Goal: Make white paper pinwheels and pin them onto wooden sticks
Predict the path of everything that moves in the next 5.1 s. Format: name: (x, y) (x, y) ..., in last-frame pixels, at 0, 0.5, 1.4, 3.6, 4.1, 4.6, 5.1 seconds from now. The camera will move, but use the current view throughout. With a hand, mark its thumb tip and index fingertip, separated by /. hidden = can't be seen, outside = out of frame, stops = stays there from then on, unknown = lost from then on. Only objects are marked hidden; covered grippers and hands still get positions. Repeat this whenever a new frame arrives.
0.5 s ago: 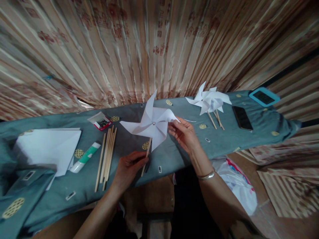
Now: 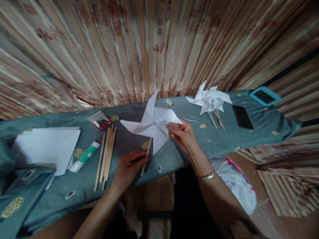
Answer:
white paper pinwheel on a wooden stick: (155, 123) (152, 122) (149, 120) (154, 122) stops
left hand: (149, 159)/(149, 155) (148, 156)/(148, 153) (146, 154)/(146, 151) (142, 154)/(146, 154) (148, 157)/(149, 154) stops
right hand: (167, 126)/(167, 120) (162, 130)/(163, 125) (164, 125)/(155, 133) (137, 160)/(125, 182) (191, 117)/(190, 114) (172, 125)/(169, 123) (167, 130)/(165, 127)

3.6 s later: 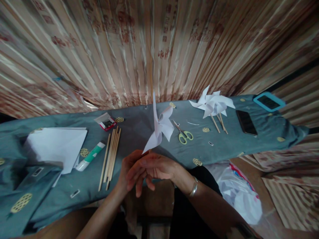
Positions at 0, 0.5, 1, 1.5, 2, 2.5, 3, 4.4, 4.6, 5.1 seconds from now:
white paper pinwheel on a wooden stick: (158, 125) (159, 124) (161, 125) (160, 125) (158, 124) (155, 122) (159, 125) (160, 125) (160, 122) (163, 114)
left hand: (145, 156)/(149, 156) (152, 159)/(153, 156) (153, 160)/(154, 157) (153, 159)/(155, 156) (153, 159)/(154, 155) (151, 157)/(153, 154) (155, 161)/(156, 158) (156, 157)/(157, 155) (156, 157)/(157, 154) (158, 154)/(158, 146)
right hand: (143, 161)/(130, 182) (195, 121)/(194, 118) (176, 128)/(173, 126) (171, 133)/(169, 130) (165, 137)/(163, 139) (169, 141)/(165, 146) (175, 129)/(172, 125) (160, 137)/(162, 142) (155, 143)/(159, 145) (157, 140)/(157, 142)

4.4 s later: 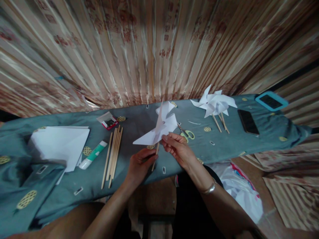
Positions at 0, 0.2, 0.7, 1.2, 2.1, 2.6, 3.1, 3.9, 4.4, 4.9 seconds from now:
white paper pinwheel on a wooden stick: (162, 123) (162, 121) (165, 113) (200, 96) (205, 102) stops
left hand: (157, 156)/(159, 153) (158, 155)/(159, 153) (160, 153)/(159, 145) (158, 159)/(158, 151) (158, 162)/(159, 156) (158, 164)/(159, 157) (149, 170)/(150, 167) (125, 181)/(131, 181) (134, 194)/(136, 203) (142, 196)/(141, 204)
right hand: (162, 136)/(164, 141) (157, 142)/(161, 143) (159, 139)/(159, 140) (203, 117)/(203, 118) (206, 116)/(208, 118) (206, 122)/(206, 124) (150, 149)/(149, 151) (143, 156)/(139, 155) unknown

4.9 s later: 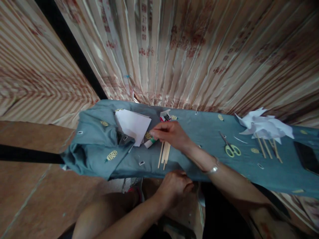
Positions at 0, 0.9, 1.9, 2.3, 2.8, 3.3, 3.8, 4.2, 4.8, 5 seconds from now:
square sheet of white paper: (134, 125) (134, 125) (200, 122) (205, 144) (203, 151) (198, 148) stops
left hand: (192, 185)/(189, 191) (194, 186)/(190, 191) (191, 164)/(193, 160) (192, 155)/(197, 137) (195, 160)/(198, 157) (204, 174)/(209, 161) (201, 177)/(203, 158) (201, 175)/(201, 157) stops
right hand: (149, 133)/(150, 138) (148, 117)/(149, 117) (221, 129)/(219, 129) (228, 153)/(222, 150) (218, 164)/(214, 153) (209, 149)/(207, 144) (208, 147)/(206, 141) stops

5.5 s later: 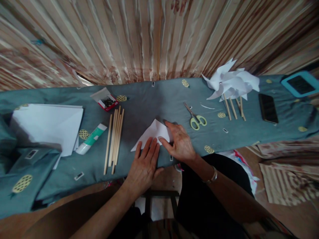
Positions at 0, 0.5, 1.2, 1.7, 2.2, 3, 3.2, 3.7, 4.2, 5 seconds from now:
square sheet of white paper: (154, 134) (154, 134) (157, 134) (158, 136) (157, 136) (156, 135) (156, 135) (159, 137) (172, 134) (169, 146)
left hand: (163, 165)/(159, 146) (163, 165)/(159, 145) (162, 164)/(159, 145) (147, 169)/(148, 150) (146, 170)/(144, 152) (151, 168)/(146, 151) (150, 168)/(145, 151) (150, 168)/(145, 152) (168, 141)/(156, 119) (163, 160)/(175, 154)
right hand: (160, 138)/(164, 122) (163, 141)/(168, 122) (182, 137)/(184, 122) (181, 137)/(183, 123) (186, 137)/(184, 124) (176, 141)/(174, 127) (175, 140)/(173, 128) (178, 138)/(177, 128) (195, 143)/(194, 132) (187, 143)/(174, 143)

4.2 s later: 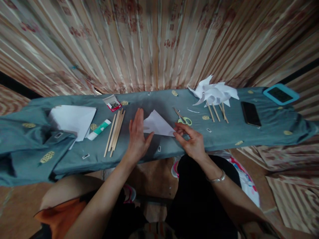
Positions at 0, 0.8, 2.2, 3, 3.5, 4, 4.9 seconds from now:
square sheet of white paper: (156, 125) (156, 137) (148, 138) stops
left hand: (153, 131)/(143, 111) (150, 147)/(160, 143) (141, 151)/(144, 149) (146, 144)/(144, 133) (140, 144)/(139, 136) stops
right hand: (175, 133)/(174, 125) (172, 136)/(161, 136) (163, 141)/(160, 139) (158, 135)/(156, 133) (158, 136)/(158, 132) stops

